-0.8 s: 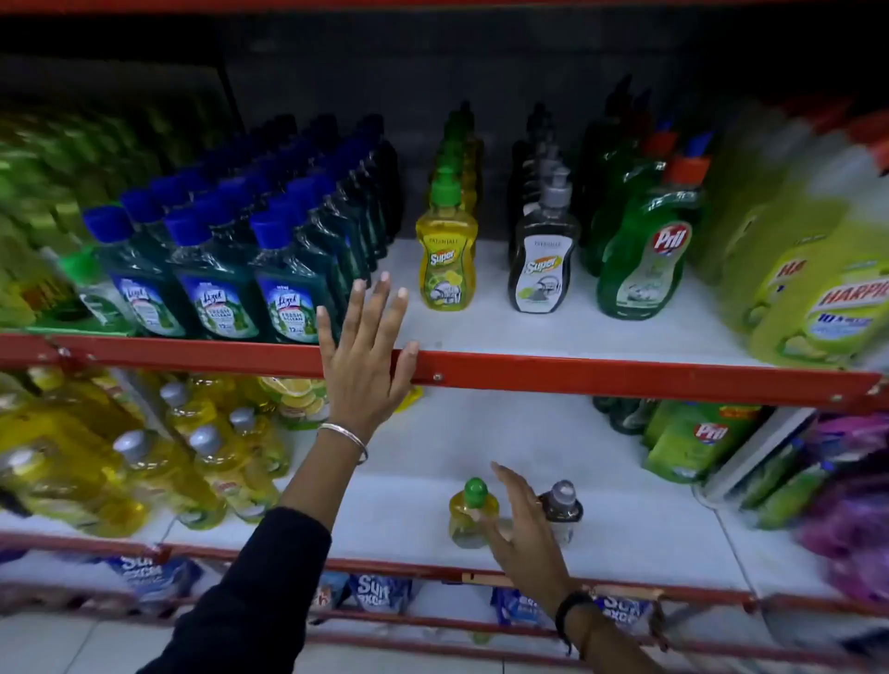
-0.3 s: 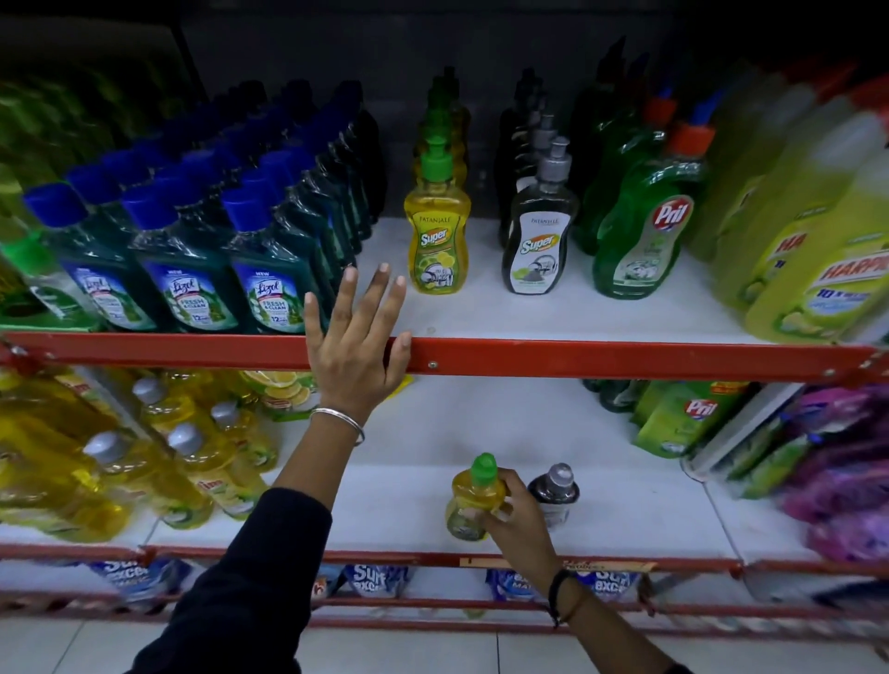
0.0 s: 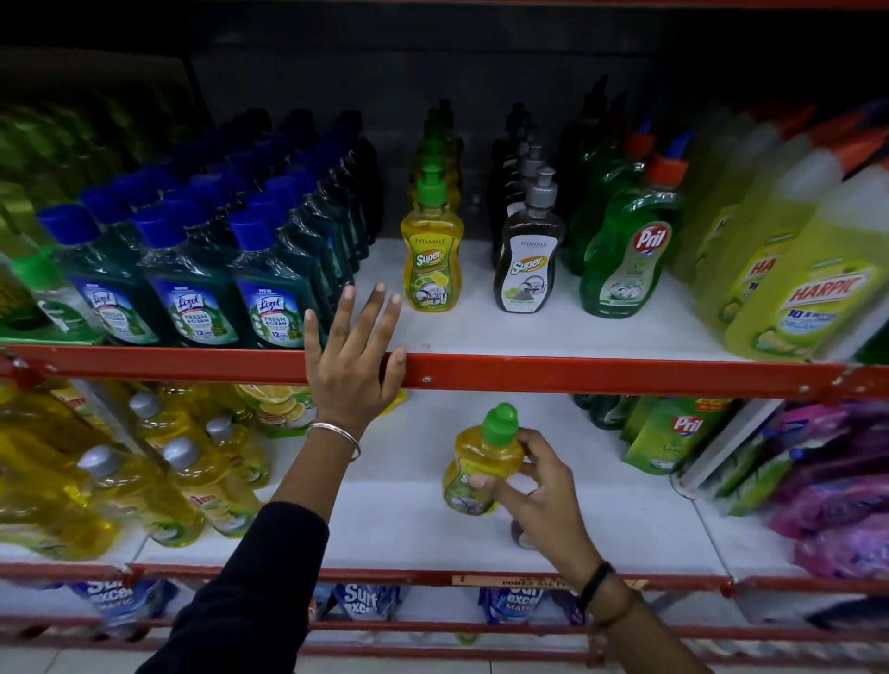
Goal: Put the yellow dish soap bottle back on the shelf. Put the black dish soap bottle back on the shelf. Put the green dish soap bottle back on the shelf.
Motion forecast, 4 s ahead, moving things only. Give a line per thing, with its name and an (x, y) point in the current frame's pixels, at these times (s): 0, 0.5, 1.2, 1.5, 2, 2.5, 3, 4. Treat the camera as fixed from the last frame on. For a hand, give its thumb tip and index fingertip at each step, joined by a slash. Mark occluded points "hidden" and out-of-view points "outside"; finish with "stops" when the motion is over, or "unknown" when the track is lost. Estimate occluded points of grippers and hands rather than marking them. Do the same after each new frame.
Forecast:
yellow dish soap bottle with green cap: (482, 464) (469, 279) (432, 280) stops
black dish soap bottle with grey cap: (521, 532) (521, 532) (521, 532) (521, 532) (549, 516) (569, 451) (581, 276) (552, 280)
left hand: (398, 334)/(386, 285) (395, 334)/(384, 281) (395, 334)/(386, 283) (394, 334)/(386, 284) (394, 334)/(386, 285) (392, 333)/(384, 286) (392, 332)/(382, 286) (545, 303)/(530, 234)
right hand: (472, 479)/(489, 435) (460, 278)/(491, 237) (457, 295)/(484, 263) (535, 443)/(534, 423) (540, 537)/(545, 494) (536, 470)/(548, 423) (549, 290)/(579, 250) (740, 303)/(774, 284)

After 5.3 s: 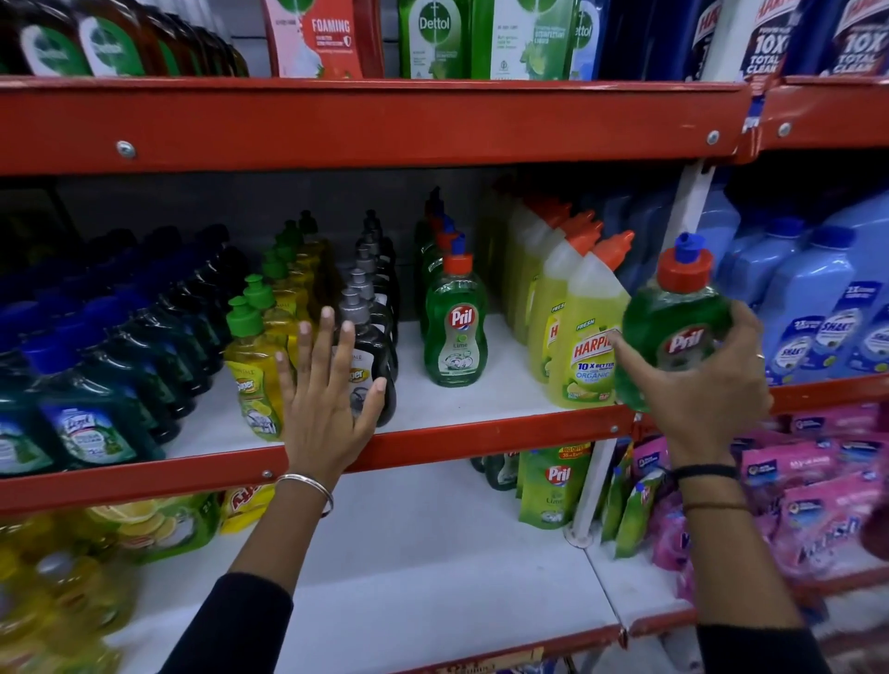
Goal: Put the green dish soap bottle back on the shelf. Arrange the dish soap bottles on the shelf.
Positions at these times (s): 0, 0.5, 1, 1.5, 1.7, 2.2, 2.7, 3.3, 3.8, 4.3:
green Pril dish soap bottle: (672, 333) (475, 340) (458, 347) stops
left hand: (376, 372)/(340, 313) (372, 371)/(339, 313) (374, 373)/(344, 317) (412, 356)/(429, 326) (410, 360)/(431, 326) (376, 388)/(387, 347) (306, 352)/(331, 320) (292, 372)/(318, 334) (165, 373)/(219, 336) (107, 388)/(202, 343)
right hand: (618, 325)/(720, 303) (427, 336)/(516, 301) (461, 323)/(494, 319) (542, 345)/(493, 334) (545, 347)/(492, 335) (509, 386)/(484, 357) (402, 371)/(385, 342) (406, 370)/(394, 341) (263, 395)/(285, 358) (271, 371)/(277, 355)

